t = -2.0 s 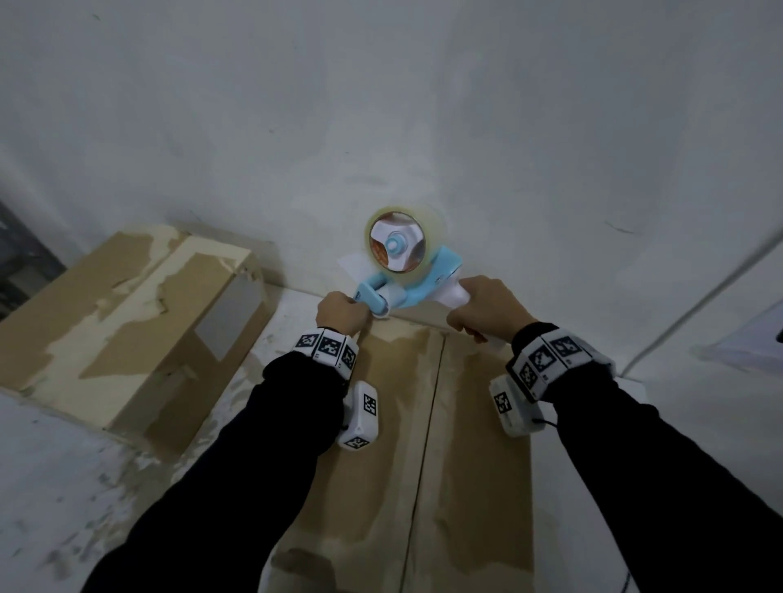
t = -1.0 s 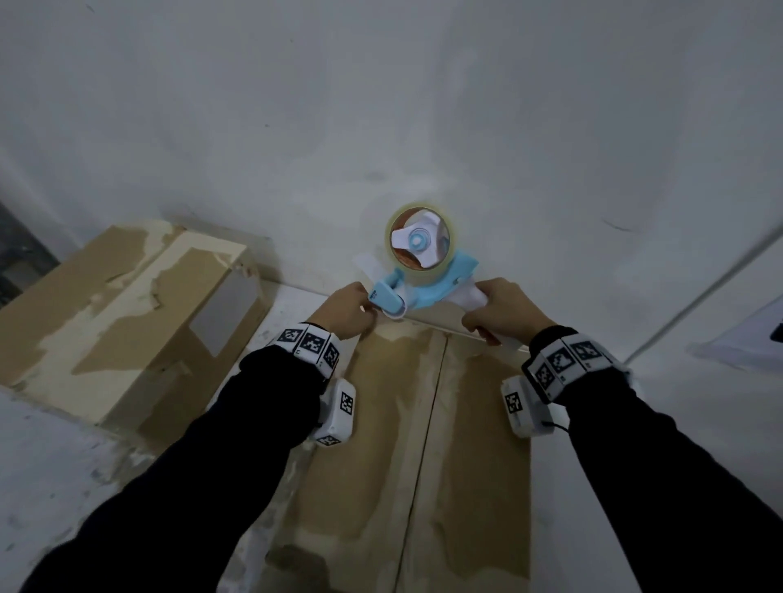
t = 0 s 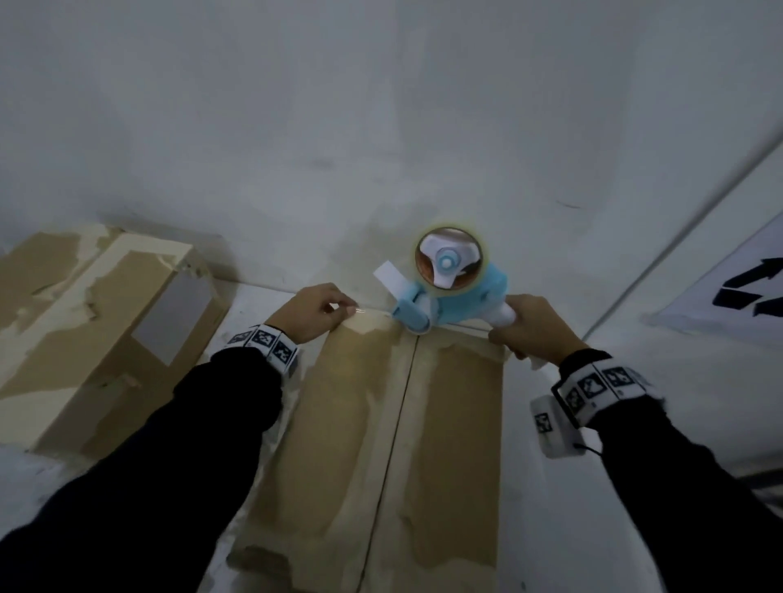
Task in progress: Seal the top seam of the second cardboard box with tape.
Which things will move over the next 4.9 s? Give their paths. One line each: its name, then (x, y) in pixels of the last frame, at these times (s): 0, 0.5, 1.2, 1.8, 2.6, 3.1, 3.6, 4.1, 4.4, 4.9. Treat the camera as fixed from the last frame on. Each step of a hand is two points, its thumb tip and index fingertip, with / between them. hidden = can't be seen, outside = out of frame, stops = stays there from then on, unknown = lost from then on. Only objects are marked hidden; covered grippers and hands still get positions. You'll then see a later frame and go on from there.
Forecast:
blue and white tape dispenser: (451, 287) (459, 295) (474, 296) (553, 314) (612, 358) (599, 359) (594, 364) (608, 446) (561, 443) (537, 430)
left hand: (353, 307)/(358, 306) (354, 310)/(366, 306) (395, 320)/(381, 319) (392, 317)/(383, 317) (394, 320)/(385, 318) (395, 321)/(387, 317) (397, 320)/(386, 317) (386, 319)/(379, 311) (389, 317)/(385, 288) (356, 333)/(358, 313)
right hand: (494, 337)/(503, 333) (467, 325)/(482, 329) (464, 324)/(486, 327) (530, 341)/(562, 359) (597, 392)/(623, 402) (592, 390)/(612, 391) (597, 399)/(611, 402) (553, 471)/(558, 475) (518, 454)/(521, 454) (519, 405)/(547, 404)

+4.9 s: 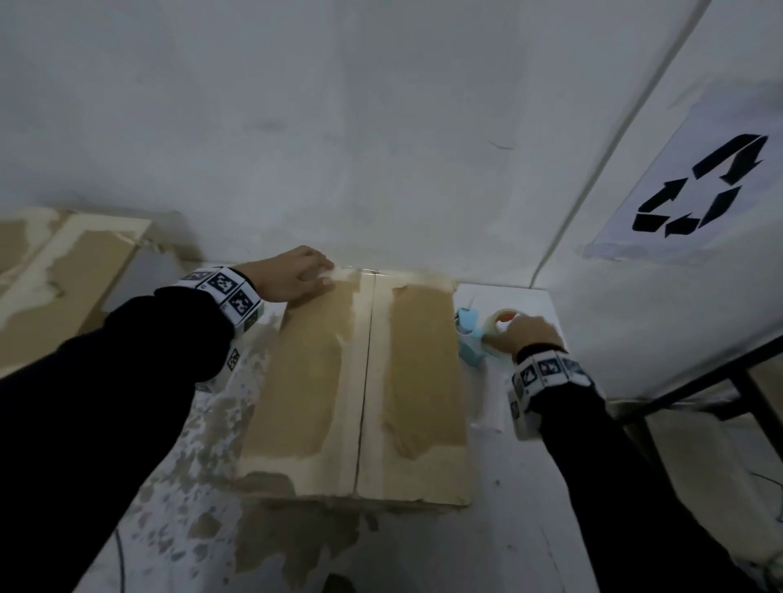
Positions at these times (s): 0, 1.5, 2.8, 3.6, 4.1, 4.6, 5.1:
blue and white tape dispenser: (485, 341) (485, 341) (485, 341) (485, 341) (485, 341) (525, 335) (509, 283)
left hand: (328, 282)/(328, 267) (299, 259)/(300, 267) (311, 265)/(322, 263) (330, 456)/(337, 354) (332, 459)/(341, 354) (332, 461)/(340, 355) (316, 376)/(327, 331)
right hand: (481, 333)/(505, 330) (353, 273)/(360, 277) (425, 294)/(418, 269) (430, 289)/(435, 268) (478, 356)/(522, 363) (506, 369)/(509, 374) (485, 348)/(498, 340)

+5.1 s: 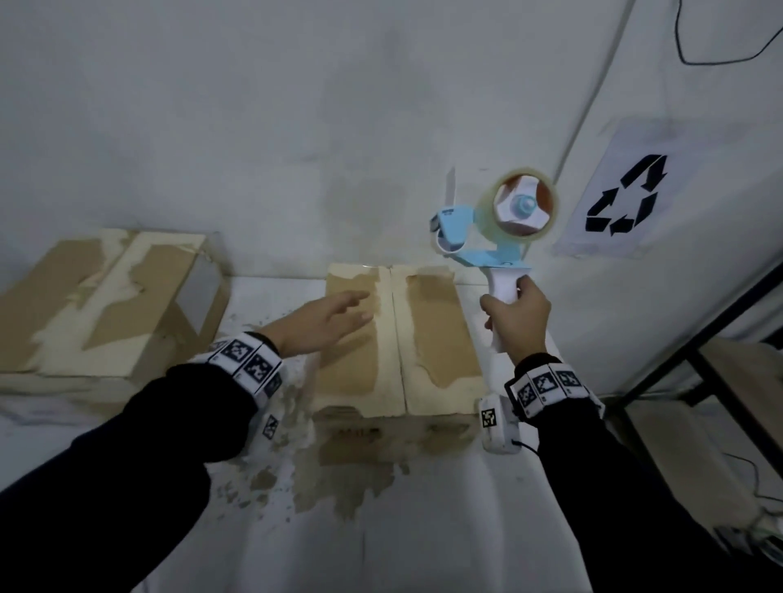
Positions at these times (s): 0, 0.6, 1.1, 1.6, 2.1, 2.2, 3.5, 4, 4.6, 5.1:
blue and white tape dispenser: (502, 232) (384, 295) (388, 353) (370, 377) (376, 370) (376, 370) (377, 375) (459, 372) (452, 369) (490, 371)
left hand: (373, 314)/(371, 293) (295, 307)/(325, 317) (324, 397)/(326, 394) (321, 416)/(316, 410) (324, 409)/(307, 402) (327, 409)/(294, 393) (321, 426)/(327, 413) (329, 421)/(334, 403) (381, 416)/(374, 396) (386, 412)/(377, 388)
right hand: (487, 300)/(495, 294) (394, 372)/(402, 350) (403, 409)/(419, 363) (395, 423)/(408, 413) (406, 421)/(412, 413) (407, 420)/(412, 411) (410, 412)/(419, 407) (483, 404)/(499, 408) (484, 398)/(485, 390) (504, 399)/(513, 393)

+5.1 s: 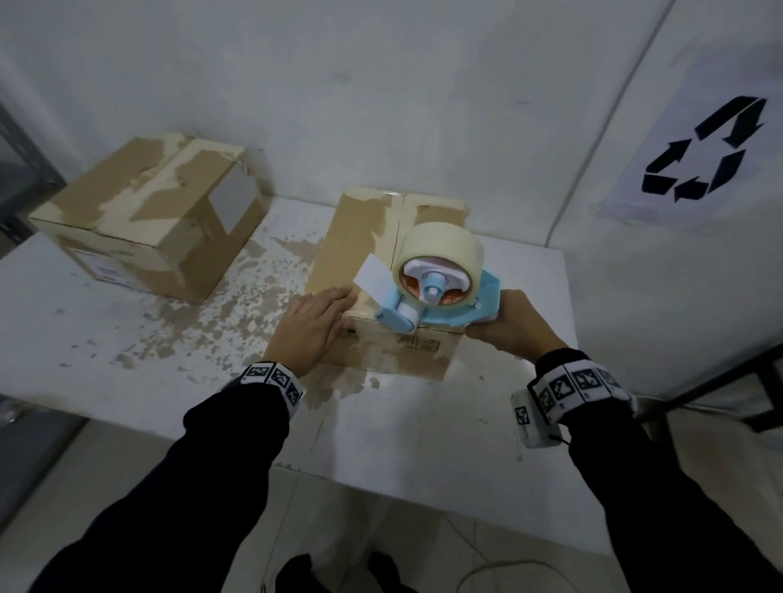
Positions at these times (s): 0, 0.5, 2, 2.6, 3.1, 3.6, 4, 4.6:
blue and white tape dispenser: (436, 285) (457, 285) (521, 297) (510, 298) (501, 292) (505, 296) (524, 312) (528, 310)
left hand: (346, 313)/(351, 298) (347, 307)/(353, 295) (395, 299)/(393, 288) (396, 301)/(392, 290) (396, 298)/(397, 279) (388, 302)/(397, 276) (391, 302)/(397, 278) (435, 310)/(439, 278)
right hand: (462, 327)/(470, 322) (489, 332)/(494, 327) (542, 340)/(544, 332) (532, 346)/(537, 337) (538, 339)/(540, 333) (537, 345)/(537, 336) (538, 361)/(546, 354) (538, 354)/(544, 346)

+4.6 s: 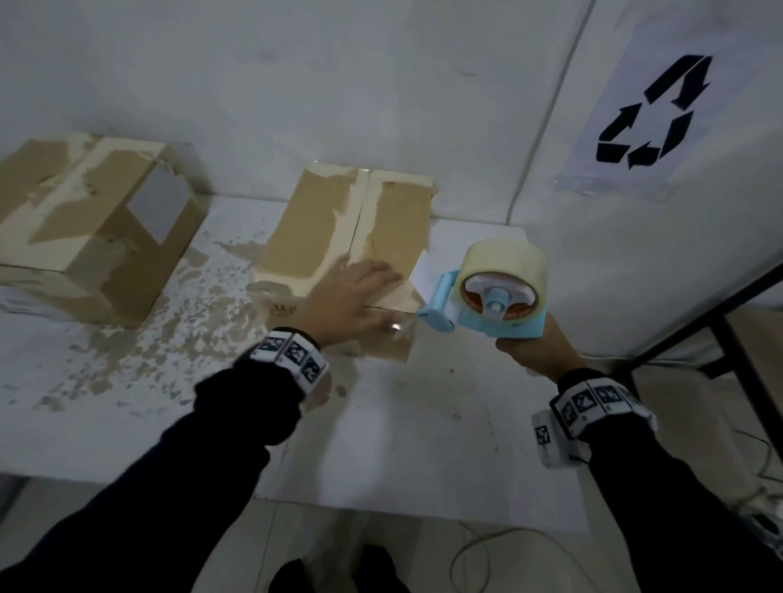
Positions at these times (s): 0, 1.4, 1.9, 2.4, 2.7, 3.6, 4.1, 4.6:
blue and white tape dispenser: (492, 297) (506, 319) (478, 327) (474, 321) stops
cardboard box with torn patches: (349, 257) (349, 257) (349, 257) (349, 257) (349, 257) (349, 257) (349, 257) (343, 236)
left hand: (392, 312)/(394, 276) (399, 309)/(406, 282) (395, 318)/(404, 276) (314, 285)/(319, 260) (274, 295)/(295, 271) (270, 301)/(295, 279) (269, 294)/(296, 271) (260, 269)/(298, 244)
right hand: (505, 344)/(510, 336) (508, 383)/(513, 385) (446, 354)/(456, 362) (429, 283)/(440, 287) (323, 297)/(325, 275) (353, 322)/(331, 292) (381, 300)/(366, 278) (390, 291)/(364, 253)

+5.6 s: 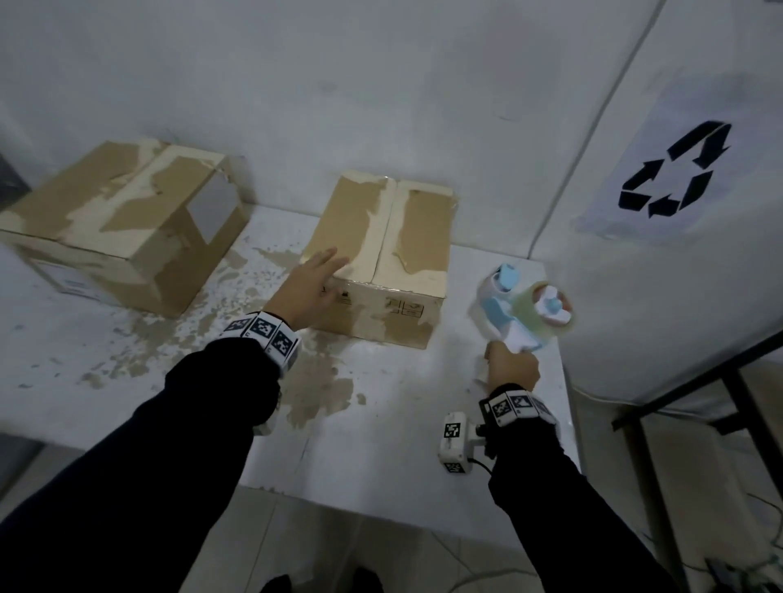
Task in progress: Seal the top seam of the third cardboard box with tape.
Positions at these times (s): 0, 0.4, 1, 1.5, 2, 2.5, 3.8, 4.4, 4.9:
blue and white tape dispenser: (526, 313) (448, 192) (183, 116) (159, 106) (127, 103) (161, 112) (184, 121) stops
left hand: (340, 285)/(346, 255) (306, 225)/(314, 219) (25, 68)/(62, 86) (46, 121)/(66, 131) (74, 143)/(66, 140) (124, 135)/(124, 130) (173, 147)/(181, 142) (176, 149)/(184, 146) (176, 138)/(185, 140)
right hand: (491, 353)/(509, 355) (420, 257)/(427, 253) (169, 197)/(181, 197) (141, 176)/(154, 174) (100, 155)/(122, 150) (112, 143)/(135, 149) (133, 145)/(158, 157) (141, 148)/(152, 148) (130, 146)/(155, 151)

